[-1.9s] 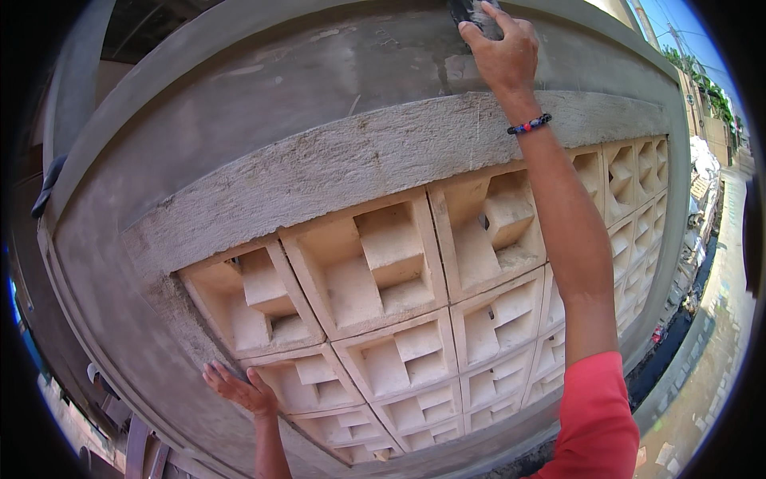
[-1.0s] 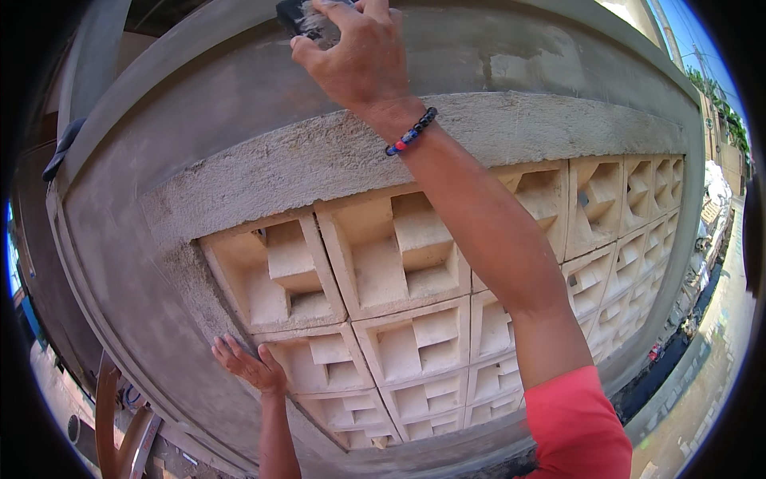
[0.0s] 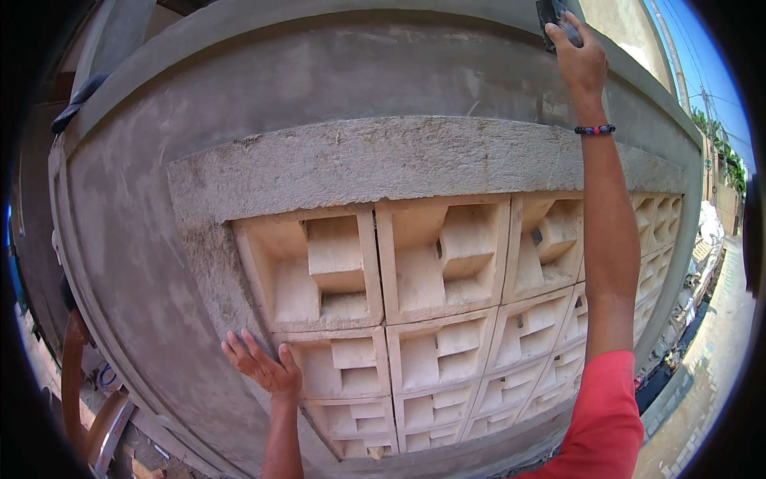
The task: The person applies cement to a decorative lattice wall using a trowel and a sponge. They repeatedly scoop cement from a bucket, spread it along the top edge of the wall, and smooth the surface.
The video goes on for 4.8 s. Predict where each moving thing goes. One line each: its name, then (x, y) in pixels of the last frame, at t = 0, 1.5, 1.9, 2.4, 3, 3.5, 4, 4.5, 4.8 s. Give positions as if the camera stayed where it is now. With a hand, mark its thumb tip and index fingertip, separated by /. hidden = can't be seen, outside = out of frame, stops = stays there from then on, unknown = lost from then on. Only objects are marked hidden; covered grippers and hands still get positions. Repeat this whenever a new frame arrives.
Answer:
dark rectangular sponge block: (557, 24) hidden (522, 9) outside outside (191, 42) outside outside outside
left hand: (279, 345)/(242, 331) (267, 351)/(231, 337) (283, 346)/(244, 332) (289, 345)/(249, 332) (299, 345)/(258, 330) (301, 345)/(262, 328) (300, 346)/(263, 329) (298, 346)/(257, 331) (290, 347)/(249, 333)
right hand: (549, 25)/(566, 13) (436, 5)/outside (514, 14)/(528, 0) outside (283, 5)/outside (186, 55)/(186, 27) (134, 85)/(142, 64) outside (263, 5)/outside

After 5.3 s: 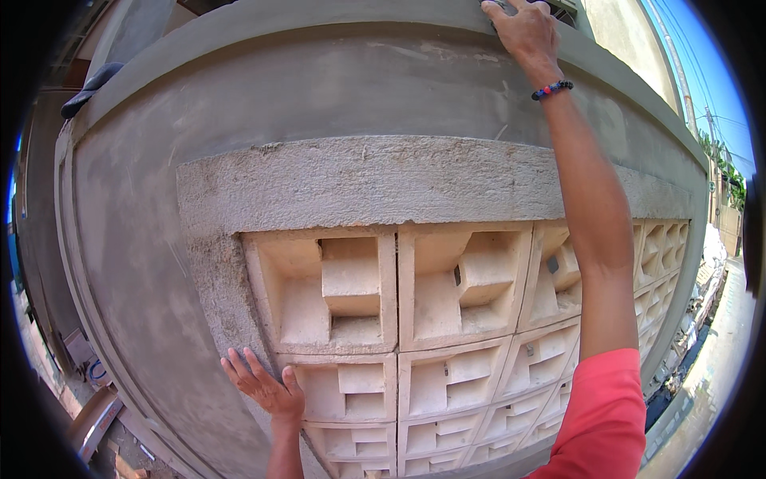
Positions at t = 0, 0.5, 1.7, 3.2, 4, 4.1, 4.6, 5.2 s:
dark rectangular sponge block: (503, 5) hidden (610, 96) (563, 70) (530, 67) (551, 73) (533, 60) (543, 48)
right hand: (492, 5)/outside (455, 7)/outside (602, 101)/(613, 88) (551, 80)/(567, 64) (515, 77)/(536, 59) (536, 82)/(555, 66) (515, 69)/(534, 53) (546, 59)/(557, 41)

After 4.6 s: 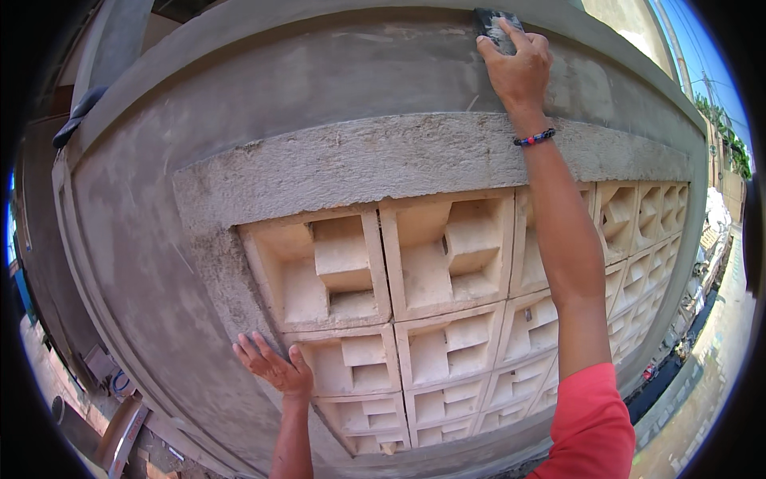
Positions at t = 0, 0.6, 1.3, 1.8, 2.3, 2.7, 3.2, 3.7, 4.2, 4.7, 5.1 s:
dark rectangular sponge block: (499, 30) (510, 18) (576, 58) (545, 43) (487, 15) (375, 15) (544, 55) (518, 18) (351, 13) (472, 13) (341, 13)
right hand: (481, 41)/(500, 23) (513, 28)/(523, 9) (598, 63)/(585, 57) (566, 41)/(556, 46) (505, 6)/(492, 14) (400, 6)/(397, 13) (566, 55)/(555, 55) (512, 19)/(536, 10) outside (493, 3)/(492, 11) (364, 1)/(383, 11)

